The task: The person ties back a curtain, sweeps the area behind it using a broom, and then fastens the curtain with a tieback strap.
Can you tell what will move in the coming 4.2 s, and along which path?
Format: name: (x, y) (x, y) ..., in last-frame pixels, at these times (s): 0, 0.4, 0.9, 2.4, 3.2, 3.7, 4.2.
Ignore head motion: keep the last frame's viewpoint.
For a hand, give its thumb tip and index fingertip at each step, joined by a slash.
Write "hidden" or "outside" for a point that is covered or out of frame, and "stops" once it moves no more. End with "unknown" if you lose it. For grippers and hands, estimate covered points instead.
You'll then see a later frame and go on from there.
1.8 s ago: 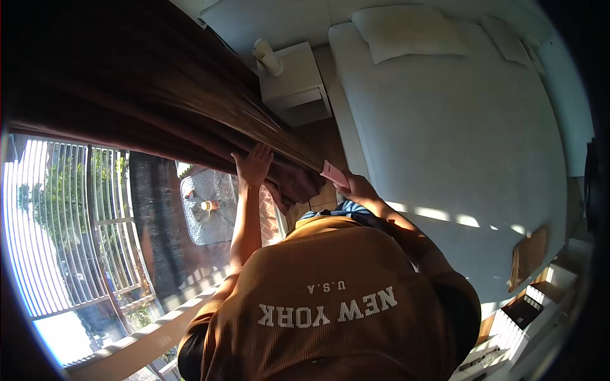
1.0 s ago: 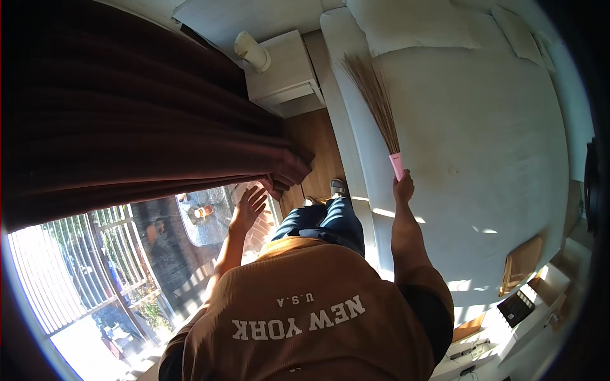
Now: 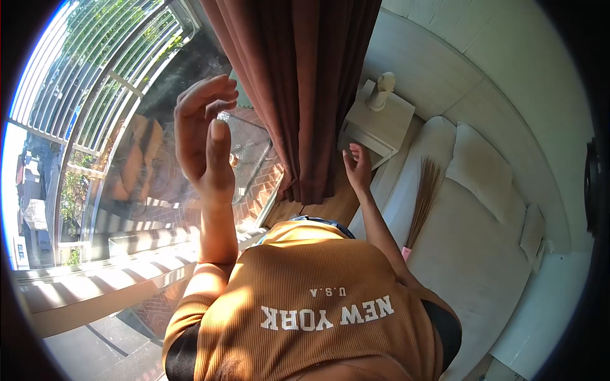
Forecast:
dark brown curtain: (300, 76) (300, 58) (292, 61) (292, 56) (262, 64) (259, 62) (290, 51)
left hand: (221, 123)/(213, 82) (280, 86)/(253, 57) (257, 96)/(267, 80) (321, 85)/(292, 71) (279, 105)/(263, 97) (274, 101)/(260, 91) (306, 85)/(287, 76)
right hand: (346, 152)/(353, 146) (286, 88)/(300, 65) (308, 74)/(318, 55) (304, 117)/(299, 95) (321, 46)/(340, 26) (306, 68)/(308, 56) (309, 98)/(306, 74)

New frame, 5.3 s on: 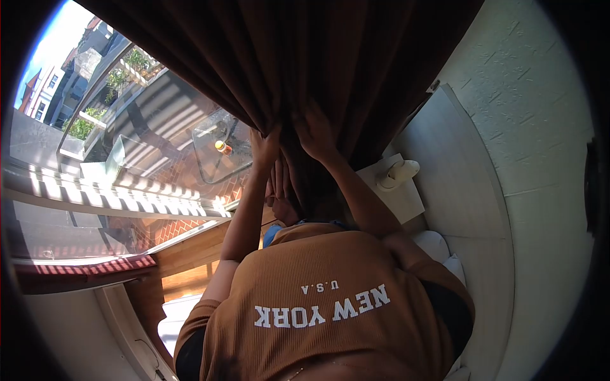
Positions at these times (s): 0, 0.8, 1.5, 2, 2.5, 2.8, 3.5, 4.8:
dark brown curtain: (305, 71) (314, 75) (304, 66) (314, 70) (322, 67) (320, 67) (301, 64) (311, 60)
left hand: (280, 123)/(269, 108) (279, 127)/(271, 119) (292, 125)/(282, 116) (315, 121)/(301, 110) (311, 119)/(298, 112) (307, 123)/(294, 116) (308, 118)/(285, 107) (334, 119)/(315, 103)
right hand: (297, 118)/(295, 102) (344, 120)/(366, 94) (339, 132)/(359, 108) (320, 135)/(322, 114) (334, 135)/(339, 107) (388, 93)/(421, 77) (338, 107)/(350, 86) (350, 114)/(353, 98)

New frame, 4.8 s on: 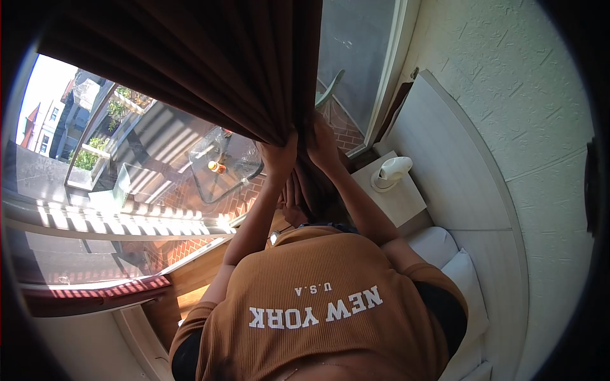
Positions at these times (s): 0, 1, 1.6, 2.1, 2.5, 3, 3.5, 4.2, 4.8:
dark brown curtain: (257, 76) (293, 62) (381, 46) (381, 39) (334, 40) (336, 47) (360, 49) (363, 51) (365, 52)
brown fabric tieback strap: (394, 110) (394, 110) (394, 110) (394, 110) (394, 110) (421, 47) (404, 67) (404, 52) (436, 14)
left hand: (291, 130)/(271, 118) (323, 106)/(319, 99) (380, 76)/(379, 64) (396, 77)/(392, 71) (380, 89)/(375, 88) (378, 89)/(376, 92) (385, 94)/(381, 83) (354, 101)/(361, 80) (365, 75)/(363, 65)
right hand: (305, 123)/(307, 105) (302, 125)/(314, 108) (364, 86)/(375, 78) (384, 87)/(392, 80) (386, 102)/(392, 94) (396, 108)/(404, 106) (355, 120)/(361, 110) (359, 80)/(360, 93) (410, 45)/(400, 47)

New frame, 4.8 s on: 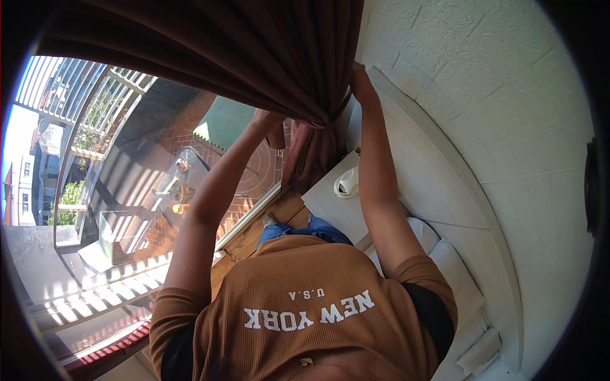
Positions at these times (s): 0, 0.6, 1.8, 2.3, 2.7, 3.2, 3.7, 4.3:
dark brown curtain: (291, 71) (287, 87) (306, 84) (266, 88) (273, 79) (265, 81) (269, 88) (265, 80)
brown fabric tieback strap: (332, 119) (340, 111) hidden (327, 130) (332, 132) (328, 134) (338, 130) (331, 121)
left hand: (295, 102)/(292, 88) (283, 133)/(284, 114) (293, 104)/(284, 86) (288, 119)/(279, 102) (295, 112)/(292, 96) (277, 109)/(284, 98) (293, 127)/(295, 119) (312, 143)/(300, 126)
right hand: (345, 53)/(333, 56) (328, 69)/(318, 72) (340, 89)/(333, 90) (333, 81)/(330, 81) (349, 69)/(340, 73) (343, 72)/(339, 77) (354, 107)/(358, 101) (322, 155)/(328, 139)

